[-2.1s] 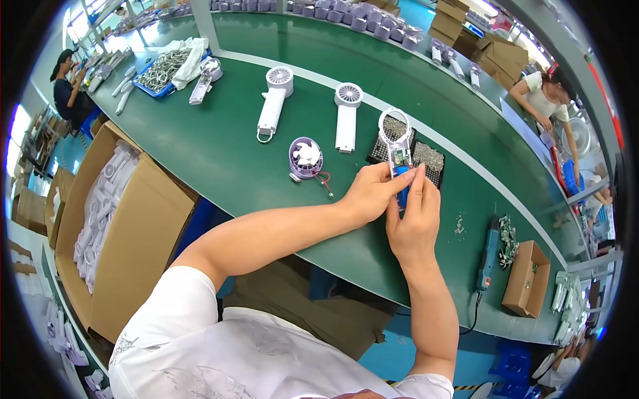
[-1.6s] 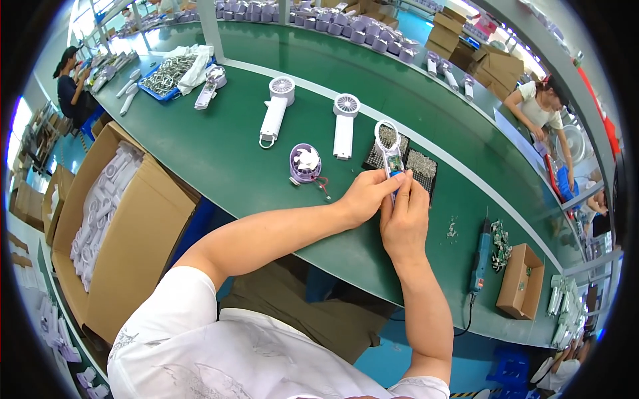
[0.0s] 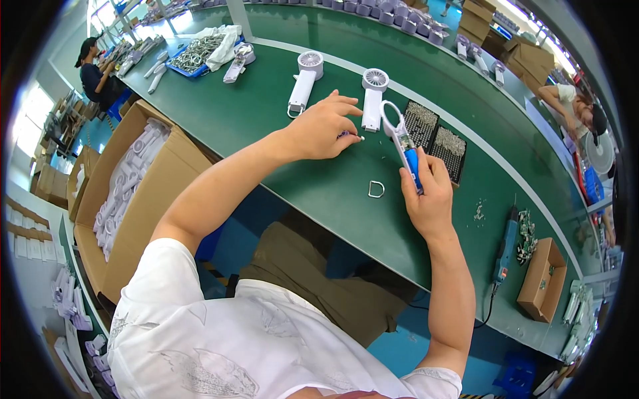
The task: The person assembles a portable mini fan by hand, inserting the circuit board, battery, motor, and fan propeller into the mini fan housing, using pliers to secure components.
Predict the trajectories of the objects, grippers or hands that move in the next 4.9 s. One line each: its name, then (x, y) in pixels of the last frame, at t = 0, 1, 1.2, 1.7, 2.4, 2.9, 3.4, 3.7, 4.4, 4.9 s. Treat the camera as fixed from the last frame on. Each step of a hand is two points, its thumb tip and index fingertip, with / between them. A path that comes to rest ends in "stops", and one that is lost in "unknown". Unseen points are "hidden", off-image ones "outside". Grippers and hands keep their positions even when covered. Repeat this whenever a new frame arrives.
white fan handle housing with blue battery: (405, 146) (376, 153) (374, 154) (374, 154) (376, 157) (375, 158) (376, 154) (377, 154) (372, 145) (365, 144)
purple fan head with white propeller: (341, 134) (335, 132) (332, 129) (325, 136) stops
left hand: (351, 142)/(351, 139) (345, 137)/(349, 129) (348, 139)/(347, 117) (333, 132)/(346, 105) (349, 140)/(353, 144) (357, 137)/(358, 134) (358, 140)/(360, 137) (360, 139)/(360, 136) (362, 133)/(363, 129) (341, 107)/(358, 95)
right hand: (404, 173)/(419, 149) (383, 181)/(394, 155) (382, 182)/(392, 155) (382, 183)/(390, 156) (382, 186)/(392, 157) (383, 185)/(392, 157) (384, 181)/(390, 153) (384, 181)/(391, 154) (383, 169)/(383, 142) (379, 167)/(378, 141)

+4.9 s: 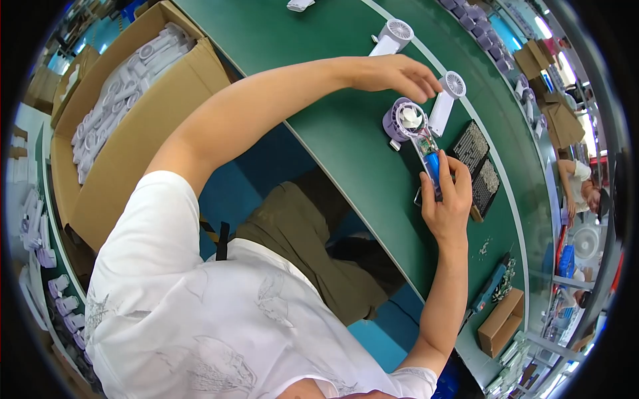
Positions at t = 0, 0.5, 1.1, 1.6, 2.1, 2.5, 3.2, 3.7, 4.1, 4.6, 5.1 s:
white fan handle housing with blue battery: (426, 147) (427, 145) (428, 148) (428, 149) (427, 152) (434, 154) (476, 169) (469, 169) (467, 167) (462, 166) (458, 167)
purple fan head with white propeller: (403, 120) (404, 119) (405, 121) (406, 123) (407, 123) (416, 124) (469, 131) (470, 134) (469, 132) (467, 129) (462, 128)
left hand: (421, 99)/(437, 94) (384, 137)/(426, 87) (385, 137)/(427, 90) (390, 137)/(425, 95) (390, 140)/(424, 104) (397, 144)/(426, 119) (456, 146)/(470, 125) (456, 136)/(468, 124) (458, 131)/(471, 120) (451, 140)/(469, 118) (449, 150)/(463, 117)
right hand: (428, 174)/(441, 151) (429, 173)/(442, 148) (431, 176)/(442, 151) (430, 177)/(441, 153) (429, 179)/(440, 155) (433, 181)/(446, 159) (470, 194)/(485, 178) (459, 196)/(476, 179) (458, 196)/(475, 177) (451, 194)/(471, 175) (445, 193)/(465, 174)

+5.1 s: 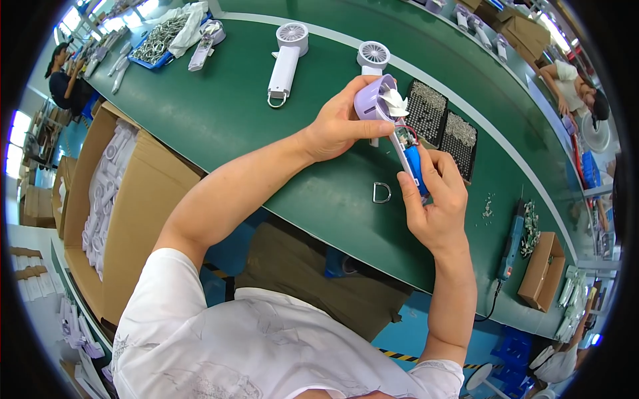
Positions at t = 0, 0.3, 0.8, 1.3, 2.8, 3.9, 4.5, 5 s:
white fan handle housing with blue battery: (406, 142) (401, 143) (388, 142) (390, 139) (386, 140) (386, 159) (387, 167) (387, 168)
purple fan head with white propeller: (379, 101) (376, 101) (370, 101) (369, 98) (376, 99) (387, 111) (390, 119) (391, 120)
left hand: (386, 129)/(392, 83) (382, 120)/(390, 83) (375, 115)/(387, 90) (375, 121)/(396, 92) (385, 149)/(396, 105) (389, 145)/(397, 136) (386, 159)/(408, 128) (386, 159)/(406, 131)
right hand: (404, 176)/(417, 146) (398, 178)/(413, 147) (381, 180)/(401, 150) (384, 179)/(406, 148) (372, 176)/(403, 145) (410, 160)/(417, 138) (396, 171)/(409, 161) (403, 170)/(407, 166)

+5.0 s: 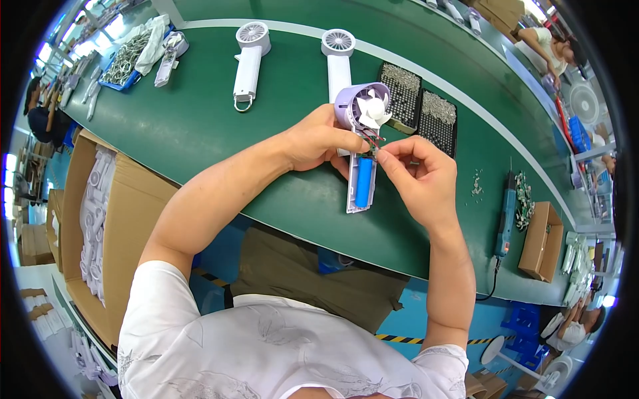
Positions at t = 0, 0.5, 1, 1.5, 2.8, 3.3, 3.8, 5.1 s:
purple fan head with white propeller: (362, 107) (364, 111) (367, 115) (366, 113) (367, 114) (370, 114) stops
left hand: (362, 148)/(381, 116) (363, 151)/(381, 120) (365, 158)/(379, 136) (365, 153)/(379, 132) (368, 150)/(380, 141) (368, 139)/(380, 141) (371, 139)/(379, 142) (372, 150)/(376, 151)
right hand: (381, 157)/(385, 152) (386, 150)/(391, 143) (393, 151)/(390, 146) (386, 163)/(377, 148) (380, 158)/(379, 145) stops

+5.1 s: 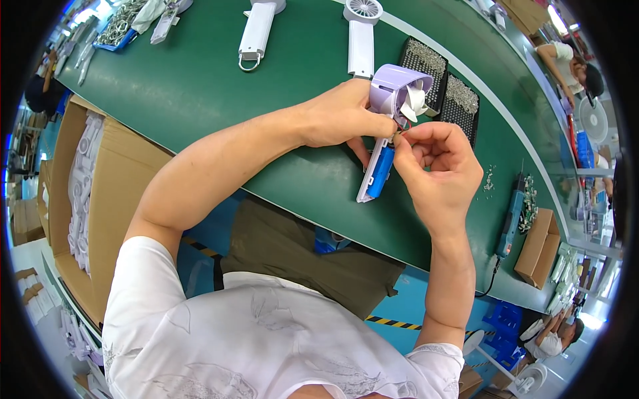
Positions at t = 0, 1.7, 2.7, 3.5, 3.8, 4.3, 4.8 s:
left hand: (394, 129)/(396, 131) (390, 125)/(400, 119) (389, 119)/(401, 114) (397, 123)/(402, 118) (398, 123)/(398, 126) stops
right hand: (399, 140)/(412, 131) (412, 139)/(425, 125) (408, 139)/(410, 132) (404, 137)/(410, 125) (405, 137)/(411, 127) (404, 137)/(413, 130) (404, 141)/(409, 132)

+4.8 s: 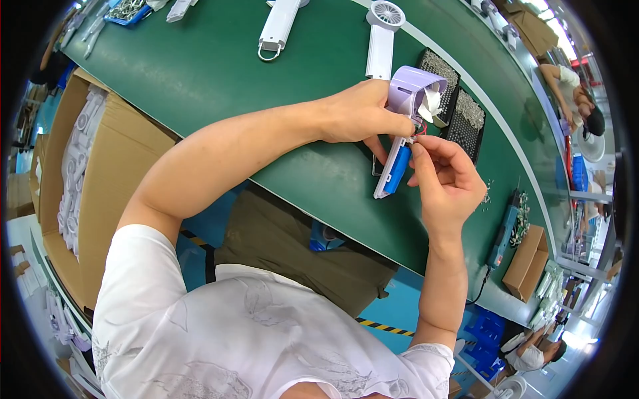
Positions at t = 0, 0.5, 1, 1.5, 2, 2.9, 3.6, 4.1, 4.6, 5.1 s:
white fan handle housing with blue battery: (402, 147) (403, 148) (404, 148) (403, 149) (402, 151) (402, 151) (409, 127) (419, 111) (431, 112) (416, 111)
purple fan head with white propeller: (417, 94) (418, 95) (421, 94) (422, 96) (422, 96) (423, 96) (406, 73) (403, 58) (419, 58) (401, 55)
left hand: (412, 130)/(409, 136) (412, 131)/(405, 137) (412, 133)/(402, 139) (414, 137)/(405, 141) (414, 138)/(404, 141) (413, 138)/(404, 140) (414, 107)/(420, 103) (412, 91)/(422, 87) (402, 51)/(427, 70) (402, 63)/(425, 77)
right hand: (414, 148)/(420, 140) (417, 148)/(429, 137) (417, 147)/(430, 137) (417, 151)/(434, 134) (415, 150)/(437, 125) (414, 147)/(443, 119) (410, 144)/(442, 118) (409, 141)/(423, 117) (426, 141)/(431, 114) (401, 144)/(420, 115)

